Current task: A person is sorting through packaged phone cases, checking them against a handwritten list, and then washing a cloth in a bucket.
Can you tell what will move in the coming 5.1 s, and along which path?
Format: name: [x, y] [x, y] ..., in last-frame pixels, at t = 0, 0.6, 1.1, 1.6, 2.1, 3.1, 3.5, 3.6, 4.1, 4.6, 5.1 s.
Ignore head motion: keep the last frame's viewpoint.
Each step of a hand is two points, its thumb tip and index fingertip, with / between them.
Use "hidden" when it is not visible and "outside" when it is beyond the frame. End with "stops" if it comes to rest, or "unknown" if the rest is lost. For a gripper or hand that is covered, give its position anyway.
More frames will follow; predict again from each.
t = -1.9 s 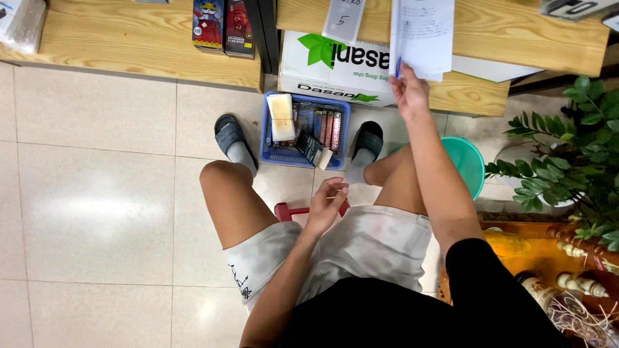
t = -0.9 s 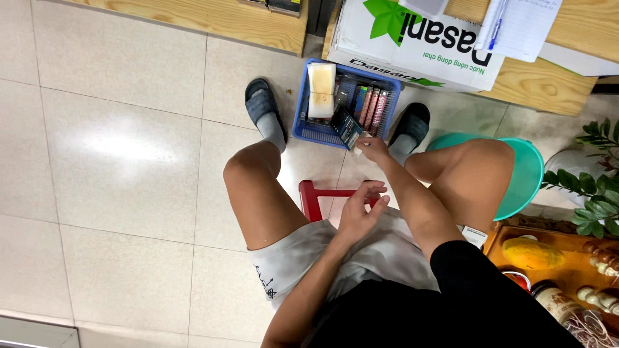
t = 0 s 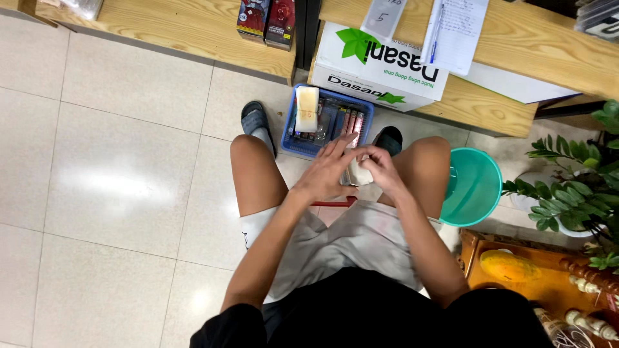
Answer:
dark teal box with cartoon print: [357, 172] [350, 158] [356, 162] [349, 157] [344, 179] [352, 136] [337, 128] [331, 127] [328, 118] [327, 116] [329, 122]
stack of white sleeves marked 13 / 13 Pro: [384, 16] [384, 16] [384, 16] [384, 16] [384, 16] [384, 16] [384, 16] [384, 16] [382, 10] [375, 31] [375, 55]
left hand: [354, 193]/[364, 152] [354, 174]/[347, 133] [362, 190]/[354, 137] [362, 170]/[345, 130] [339, 145]/[349, 127] [365, 157]/[350, 116] [355, 155]/[331, 105] [347, 147]/[326, 104] [344, 136]/[321, 100] [342, 140]/[321, 98] [338, 146]/[323, 103]
right hand: [358, 162]/[353, 157] [348, 167]/[352, 150] [351, 170]/[355, 153] [363, 153]/[357, 144] [352, 152]/[345, 137] [357, 129]/[353, 132] [360, 134]/[337, 120] [361, 133]/[332, 121] [388, 25]/[378, 39] [368, 52]/[366, 65] [366, 67]/[369, 63]

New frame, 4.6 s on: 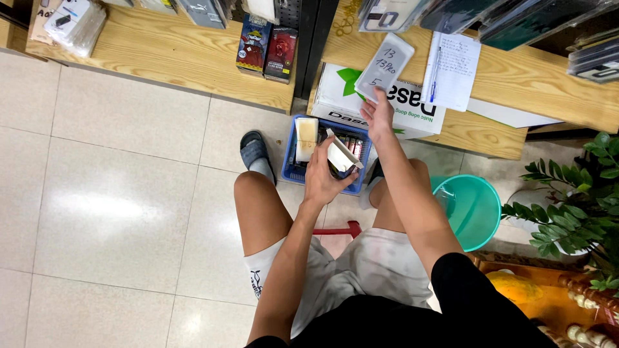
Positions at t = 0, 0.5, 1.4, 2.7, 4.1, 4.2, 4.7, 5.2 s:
dark teal box with cartoon print: [341, 158] [342, 161] [370, 198] [370, 201] [373, 199] [372, 197] [372, 195] [329, 178]
stack of white sleeves marked 13 / 13 Pro: [384, 68] [386, 94] [420, 175] [392, 175] [401, 192] [398, 194] [378, 193] [327, 168]
left hand: [355, 177]/[333, 137] [350, 182]/[335, 141] [369, 218]/[374, 179] [373, 217]/[375, 177] [381, 225]/[377, 173] [380, 224]/[376, 173] [379, 218]/[372, 170] [353, 180]/[314, 159]
right hand: [376, 86]/[373, 97] [377, 105]/[379, 99] [402, 182]/[405, 175] [381, 191]/[390, 168] [367, 216]/[395, 171] [367, 216]/[393, 172] [390, 215]/[419, 170] [399, 169]/[392, 167]

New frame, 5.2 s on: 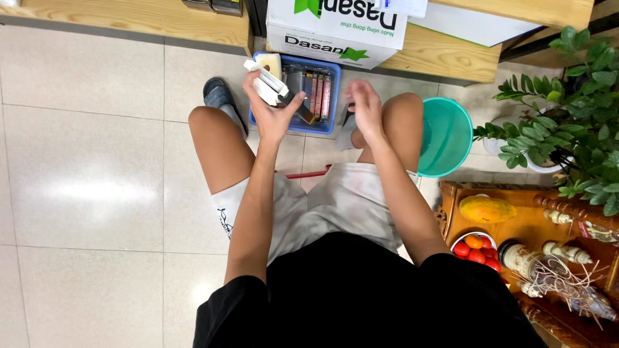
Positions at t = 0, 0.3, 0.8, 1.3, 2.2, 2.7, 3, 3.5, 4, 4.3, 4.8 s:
dark teal box with cartoon print: [276, 92] [260, 86] [264, 86] [264, 86] [297, 101] [310, 106] [316, 113] [312, 116] [310, 117] [311, 120] [322, 125]
white sleeve with blue handwriting: hidden hidden hidden [307, 99] [335, 102] [362, 104] [367, 95] [367, 110] [351, 111] [335, 117] [332, 120]
left hand: [302, 93]/[256, 70] [292, 91]/[247, 69] [291, 100]/[252, 70] [289, 94]/[255, 74] [313, 119]/[293, 90] [328, 124]/[305, 87] [330, 134]/[315, 101] [321, 134]/[315, 109] [317, 134]/[307, 112] [317, 135]/[309, 113] [329, 145]/[321, 108]
right hand: [355, 84]/[349, 84] [314, 116]/[317, 113] [300, 113]/[301, 113] [303, 110]/[299, 116] [327, 113]/[326, 111] [377, 107]/[379, 105] [386, 115]/[391, 108] [393, 124]/[400, 112] [374, 122]/[382, 111] [355, 125]/[362, 116] [337, 127]/[337, 104]

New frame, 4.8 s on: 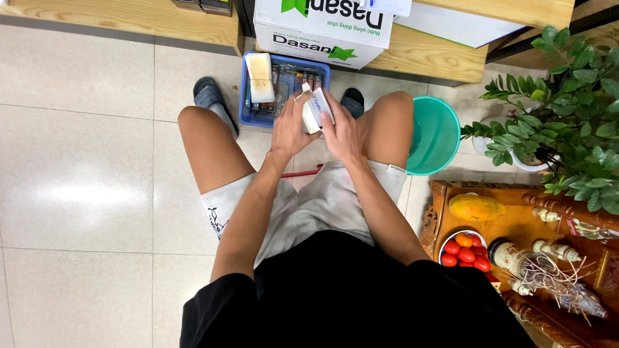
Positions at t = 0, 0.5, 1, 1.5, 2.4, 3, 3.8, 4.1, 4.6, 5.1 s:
dark teal box with cartoon print: [312, 113] [305, 109] [299, 105] [300, 105] [303, 114] [297, 109] [301, 113] [306, 114] [311, 120] [313, 124]
white sleeve with blue handwriting: [321, 105] [310, 104] [304, 99] [305, 100] hidden hidden hidden hidden hidden hidden
left hand: [319, 133]/[311, 96] [314, 129]/[298, 82] [312, 126]/[281, 77] [313, 128]/[292, 85] [318, 130]/[301, 93] [310, 125]/[287, 88] [316, 125]/[296, 89] [314, 125]/[304, 93] [317, 129]/[311, 98] [322, 135]/[317, 102]
right hand: [326, 112]/[325, 90] [316, 114]/[314, 103] [313, 116]/[310, 104] [314, 117]/[308, 104] [315, 116]/[317, 102] [300, 128]/[304, 116] [311, 118]/[313, 118] [313, 117]/[317, 117] [316, 113]/[319, 105] [317, 112]/[318, 110]

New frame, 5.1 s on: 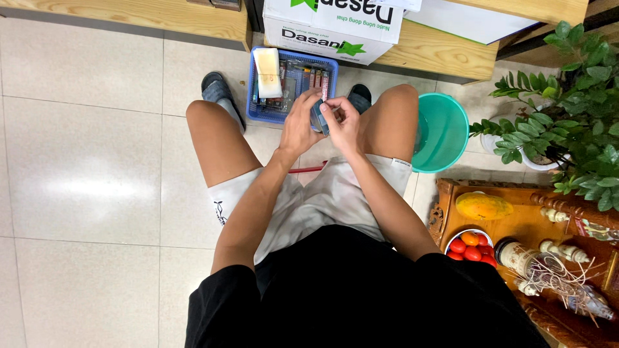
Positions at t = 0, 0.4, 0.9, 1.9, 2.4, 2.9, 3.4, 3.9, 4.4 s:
dark teal box with cartoon print: [319, 117] [312, 99] [316, 105] [313, 101] [307, 87] [297, 94] [263, 101] [267, 95] [251, 85]
left hand: [327, 129]/[323, 95] [329, 115]/[296, 77] [327, 122]/[310, 75] [311, 98]/[306, 77] [285, 84]/[272, 64] [275, 83]/[265, 69] [237, 61]/[271, 67] [243, 61]/[244, 67] [241, 65]/[256, 42]
right hand: [323, 105]/[324, 104] [316, 120]/[318, 93] [308, 138]/[322, 86] [305, 132]/[321, 82] [342, 103]/[356, 76] [323, 116]/[340, 87] [295, 128]/[288, 108] [309, 128]/[312, 100] [302, 116]/[304, 126]

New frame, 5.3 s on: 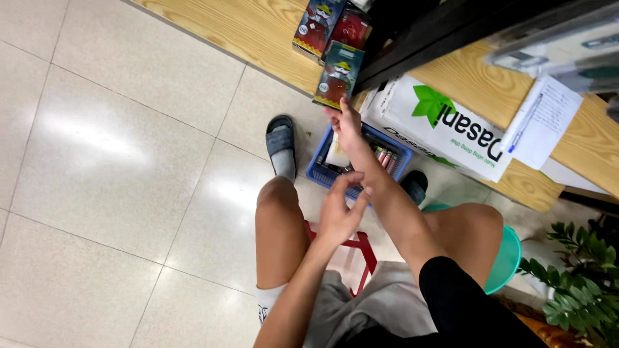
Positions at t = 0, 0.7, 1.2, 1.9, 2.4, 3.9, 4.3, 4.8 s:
dark teal box with cartoon print: [339, 75] [349, 36] [343, 30] [356, 47] stops
teal plastic bucket with grey cloth: [502, 256] [502, 256] [502, 256] [502, 256] [502, 256] [507, 276] outside outside
left hand: [370, 190]/[363, 176] [370, 167]/[364, 158] [378, 169]/[373, 160] [387, 177]/[384, 169] [426, 188]/[423, 178] [460, 242]/[468, 238] [571, 292]/[554, 237] [439, 330]/[425, 318]
right hand: [344, 98]/[340, 99] [346, 69]/[359, 74] [340, 70]/[341, 66] [390, 162]/[390, 179] [499, 248]/[490, 243] [530, 318]/[526, 317] outside outside

